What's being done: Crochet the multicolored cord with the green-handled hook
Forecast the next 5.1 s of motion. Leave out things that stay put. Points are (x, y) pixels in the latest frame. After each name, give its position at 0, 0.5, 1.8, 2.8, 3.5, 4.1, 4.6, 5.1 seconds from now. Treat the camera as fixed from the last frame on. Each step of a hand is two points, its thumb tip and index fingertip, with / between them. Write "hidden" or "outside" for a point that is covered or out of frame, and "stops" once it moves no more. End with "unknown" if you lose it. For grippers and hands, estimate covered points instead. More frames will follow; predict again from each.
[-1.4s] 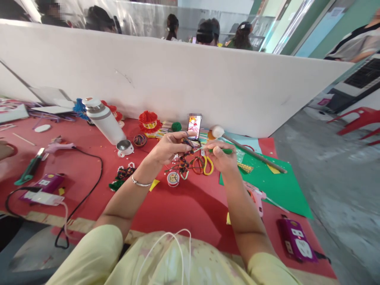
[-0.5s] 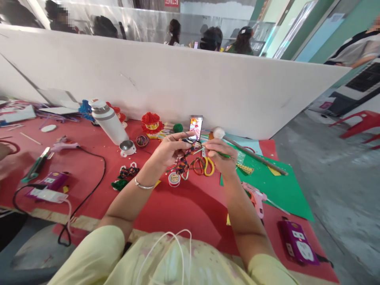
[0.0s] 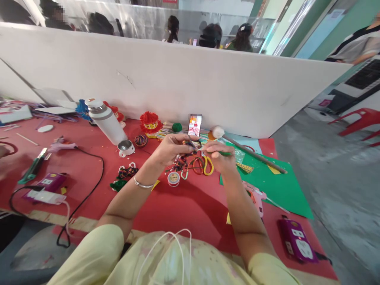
green-handled crochet hook: (221, 153) (219, 148) hidden (216, 157) (223, 150) (204, 146) (182, 136) (187, 139)
multicolored crocheted cord: (185, 158) (194, 157) (190, 162) (192, 157) (193, 158) (187, 159) (166, 154) (174, 157)
left hand: (195, 149)/(198, 139) (199, 146)/(199, 137) (191, 147)/(192, 145) (195, 148)/(193, 150) (203, 148)/(201, 121) (191, 145)/(189, 125) (163, 138)/(156, 113) (174, 138)/(170, 123)
right hand: (210, 154)/(205, 150) (210, 147)/(205, 143) (196, 156)/(192, 151) (201, 154)/(199, 147) (213, 148)/(209, 145) (198, 154)/(199, 133) unknown

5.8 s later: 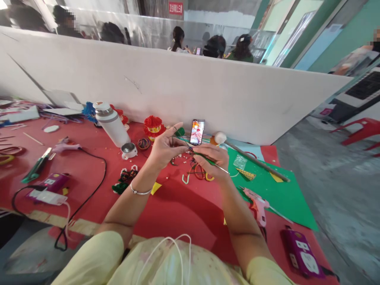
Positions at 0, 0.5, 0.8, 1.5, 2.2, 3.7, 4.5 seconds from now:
green-handled crochet hook: (207, 159) (209, 157) (210, 155) (219, 159) (220, 161) (214, 155) (216, 151)
multicolored crocheted cord: (186, 154) (193, 153) (190, 163) (181, 167) (184, 166) (195, 161) (192, 158)
left hand: (190, 149)/(183, 123) (195, 143)/(183, 121) (194, 145)/(188, 124) (188, 150)/(192, 132) (187, 150)/(196, 137) (198, 143)/(193, 127) (198, 142)/(195, 130)
right hand: (194, 156)/(192, 152) (198, 154)/(198, 144) (201, 155)/(202, 146) (207, 164)/(206, 155) (208, 164)/(206, 157) (203, 149)/(200, 143) (206, 148)/(205, 143)

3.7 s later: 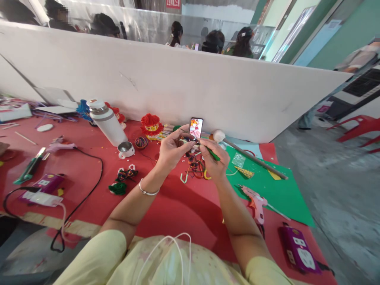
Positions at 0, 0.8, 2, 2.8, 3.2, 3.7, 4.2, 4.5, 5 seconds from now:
green-handled crochet hook: (213, 154) (215, 150) (221, 155) (217, 148) (218, 148) (211, 151) (209, 142) (207, 136) (209, 137)
multicolored crocheted cord: (194, 161) (190, 157) (185, 160) (191, 158) (192, 157) (195, 157) (195, 161) (191, 151) (196, 154)
left hand: (196, 142)/(191, 125) (196, 141)/(193, 128) (191, 152)/(198, 142) (196, 143)/(194, 134) (195, 144)/(194, 135) (196, 141)/(194, 133) (198, 140)/(192, 143) (197, 137)/(191, 139) (200, 139)/(193, 141)
right hand: (201, 148)/(198, 142) (204, 147)/(204, 142) (209, 158)/(207, 155) (210, 145)/(207, 141) (210, 145)/(206, 142) (200, 147)/(198, 141) (201, 146)/(200, 136) (195, 147)/(194, 146) (198, 145)/(197, 149)

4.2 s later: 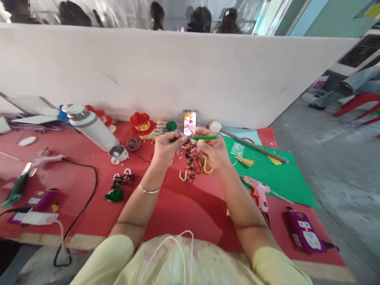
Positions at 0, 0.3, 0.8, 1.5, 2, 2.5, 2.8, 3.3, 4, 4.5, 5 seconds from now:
green-handled crochet hook: (204, 138) (201, 131) (203, 131) (210, 141) (202, 149) (208, 144) (210, 146) (217, 148) (215, 153) (213, 156) (210, 153)
multicolored crocheted cord: (190, 160) (186, 149) (191, 152) (190, 157) (186, 156) (192, 161) (192, 161) (188, 168) (186, 152) (182, 161) (178, 171)
left hand: (191, 137)/(185, 141) (189, 134)/(184, 136) (193, 135)/(186, 138) (195, 139)/(189, 143) (192, 143)/(188, 128) (195, 151)/(196, 140) (195, 153)/(197, 140) (194, 159)/(199, 152) (186, 139)/(187, 131) (188, 152)/(189, 148) (188, 146)/(184, 144)
right hand: (195, 143)/(194, 132) (189, 144)/(188, 143) (191, 142)/(192, 146) (196, 141)/(195, 140) (195, 148)/(190, 139) (214, 136)/(204, 140) (205, 148)/(195, 145) (206, 154)/(202, 154) (192, 154)/(185, 147) (201, 157)/(194, 156) (192, 154)/(188, 149)

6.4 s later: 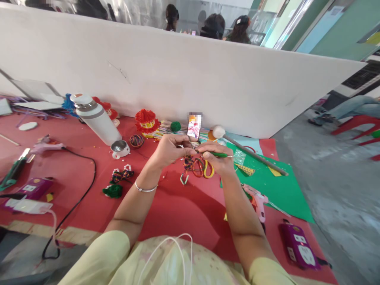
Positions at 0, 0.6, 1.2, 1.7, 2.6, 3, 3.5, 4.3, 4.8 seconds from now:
green-handled crochet hook: (218, 154) (215, 156) (219, 152) (227, 156) (222, 148) (219, 152) (214, 157) (224, 155) (224, 151)
multicolored crocheted cord: (189, 161) (197, 161) (191, 163) (186, 162) (194, 161) (191, 157) (195, 160) (187, 166) (186, 166)
left hand: (200, 154)/(195, 149) (202, 141)/(197, 130) (195, 142)/(194, 134) (193, 145)/(193, 139) (202, 147)/(199, 130) (198, 146)/(197, 128) (202, 142)/(195, 124) (192, 148)/(197, 133) (193, 152)/(200, 138)
right hand: (201, 154)/(199, 151) (205, 151)/(204, 144) (210, 151)/(206, 144) (210, 154)/(209, 149) (213, 145)/(210, 141) (205, 147)/(201, 144) (203, 150)/(203, 144) (208, 158)/(206, 151) (219, 153)/(211, 151)

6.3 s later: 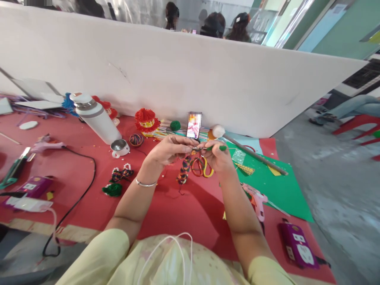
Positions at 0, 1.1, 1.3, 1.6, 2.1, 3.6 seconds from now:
green-handled crochet hook: (217, 148) (224, 151) (220, 152) (212, 154) (216, 160) (216, 152)
multicolored crocheted cord: (186, 165) (194, 161) (190, 160) (191, 158) (187, 159) (195, 162)
left hand: (194, 151)/(195, 145) (197, 152)/(200, 148) (193, 146)/(195, 145) (195, 142)/(194, 139) (190, 154)/(193, 153) (202, 155)/(203, 128)
right hand: (214, 146)/(206, 146) (211, 151)/(206, 151) (204, 151)/(200, 150) (195, 155)/(192, 149) (201, 160)/(197, 158) (203, 152)/(199, 148)

